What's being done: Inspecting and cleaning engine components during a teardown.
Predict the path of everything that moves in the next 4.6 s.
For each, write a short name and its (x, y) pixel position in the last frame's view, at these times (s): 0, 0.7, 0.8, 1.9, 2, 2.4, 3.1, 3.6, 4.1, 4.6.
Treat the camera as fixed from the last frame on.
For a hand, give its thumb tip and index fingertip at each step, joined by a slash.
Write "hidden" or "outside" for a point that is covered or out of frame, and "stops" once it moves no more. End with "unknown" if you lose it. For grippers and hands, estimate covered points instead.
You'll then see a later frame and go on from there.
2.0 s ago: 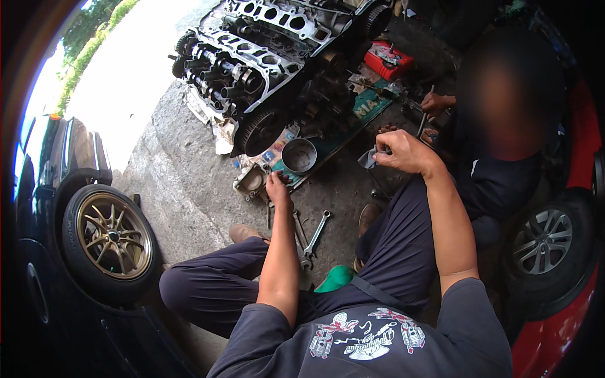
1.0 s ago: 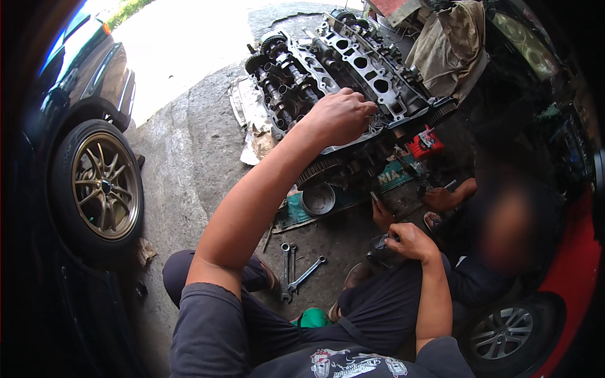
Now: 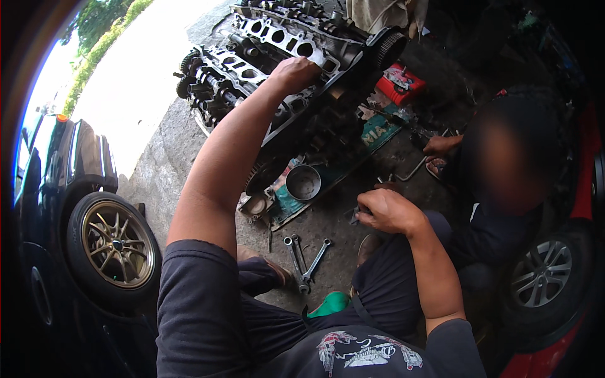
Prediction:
small grey rag: (357, 215) (355, 212) (356, 212) (354, 209) (354, 209) (354, 209) (355, 203) hidden hidden hidden
left hand: (313, 78)/(312, 78) (302, 90)/(311, 89) (304, 91)/(312, 88) (305, 94)/(317, 78) (306, 94)/(316, 80) (308, 91)/(315, 78) (229, 180)/(222, 173) (236, 187)/(232, 181) (237, 190)/(233, 182) (235, 192)/(232, 181)
right hand: (361, 217)/(367, 211) (364, 212)/(369, 206) (364, 212)/(369, 206) (362, 212)/(369, 205) (363, 212)/(369, 205) (362, 210)/(369, 204) (364, 197)/(361, 193) (308, 142)/(310, 139) (307, 148)/(309, 143) (264, 263)/(272, 254)

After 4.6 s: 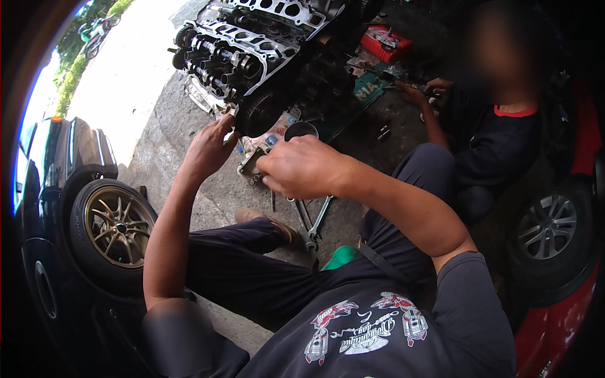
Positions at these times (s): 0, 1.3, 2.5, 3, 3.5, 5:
small grey rag: hidden hidden (315, 176) (311, 180) (313, 197) (472, 217)
left hand: (236, 135)/(232, 126) (241, 138)/(231, 140) (310, 189)/(310, 182) (310, 196)/(311, 191) (309, 166)/(308, 163) (299, 192)/(297, 190)
right hand: (266, 185)/(274, 178) (344, 198)/(335, 190) (319, 181)/(320, 173) (324, 188)/(320, 181) (329, 197)/(325, 196) (479, 227)/(480, 218)

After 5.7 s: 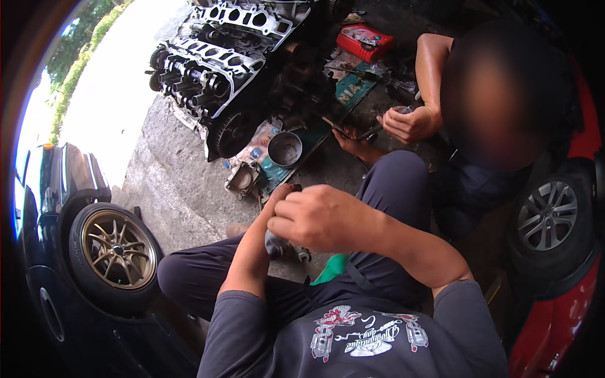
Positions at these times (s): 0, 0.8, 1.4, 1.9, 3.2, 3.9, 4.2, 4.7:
small grey rag: (275, 244) (288, 215) (298, 207) (295, 200) (314, 200) (318, 178) (316, 178) (315, 148)
left hand: (300, 198)/(298, 197) (297, 198)/(295, 198) (296, 200)/(297, 198) (294, 197)/(298, 192) (283, 181)/(277, 185) (319, 180)/(330, 173) (319, 173)/(325, 169) (328, 156)/(335, 144)
right hand: (293, 232)/(286, 225) (300, 203)/(294, 197) (308, 196)/(303, 191) (310, 191)/(309, 187) (324, 194)/(324, 188) (334, 178)/(330, 172) (330, 177)/(332, 171) (335, 156)/(329, 139)

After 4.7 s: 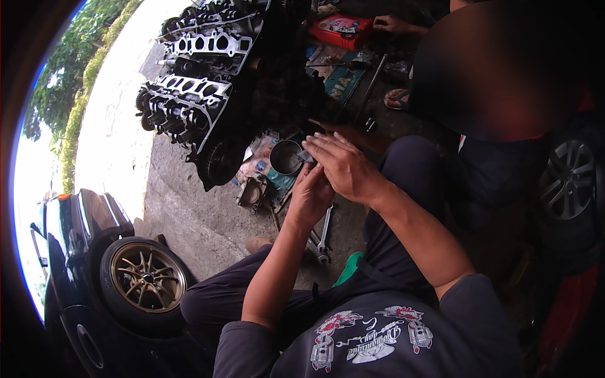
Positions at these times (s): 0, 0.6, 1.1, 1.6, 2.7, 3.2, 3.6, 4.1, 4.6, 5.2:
small grey rag: (306, 156) hidden hidden (344, 214) (344, 214) (344, 214) (344, 214) (344, 214) hidden hidden
dark cylindrical metal engine part: hidden hidden (364, 32) (364, 32) (325, 120) (284, 183) (283, 204) (288, 200) stops
left hand: (317, 163)/(324, 148) (311, 167)/(315, 154) (332, 185)/(330, 181) (337, 205)/(336, 195) (310, 139)/(326, 130) (273, 182)/(289, 170) (259, 198)/(280, 186) (260, 196)/(287, 180) (264, 196)/(287, 180) (272, 191)/(290, 178)
right hand: (321, 164)/(312, 147) (304, 199)/(296, 160) (312, 189)/(311, 176) (409, 74)/(401, 70) (327, 114)/(334, 97) (284, 187)/(292, 170) (301, 200)/(301, 192) (304, 195)/(302, 189) (305, 196)/(303, 191) (308, 194)/(307, 188)

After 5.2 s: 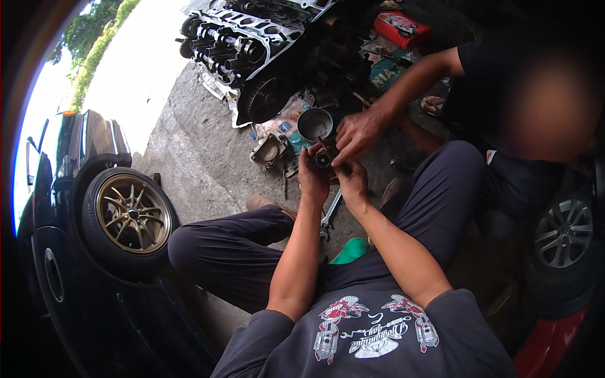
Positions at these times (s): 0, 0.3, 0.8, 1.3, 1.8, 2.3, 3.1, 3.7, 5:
dark cylindrical metal engine part: (322, 159) (324, 158) (321, 159) (323, 158) (316, 196) (310, 204) (315, 207) (323, 203) (310, 204)
left hand: (301, 149)/(322, 141) (308, 147)/(324, 144) (302, 150)/(330, 151) (306, 148)/(328, 153) (298, 177)/(327, 187) (296, 185)/(325, 195) (309, 195)/(330, 200) (314, 195)/(335, 195) (301, 198)/(317, 175)
right hand: (335, 162)/(334, 157) (336, 167)/(337, 152) (362, 201)/(331, 175) (336, 164)/(339, 165) (335, 193)/(343, 193) (325, 209)/(333, 197) (317, 225)/(321, 199) (323, 218)/(326, 197) (320, 218)/(315, 191)

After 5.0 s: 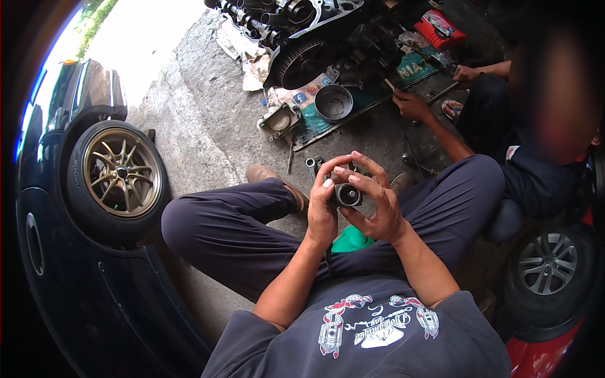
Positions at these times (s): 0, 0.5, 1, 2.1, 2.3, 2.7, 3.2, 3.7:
left hand: (329, 182)/(346, 159) (328, 186)/(347, 159) (331, 168)/(365, 168) (325, 177)/(352, 171) (325, 177)/(350, 172) (333, 169)/(359, 170) stops
right hand: (344, 206)/(350, 179) (343, 210)/(350, 182) (369, 175)/(356, 158) (360, 192)/(350, 168) (359, 193)/(350, 167) (364, 184)/(357, 157) stops

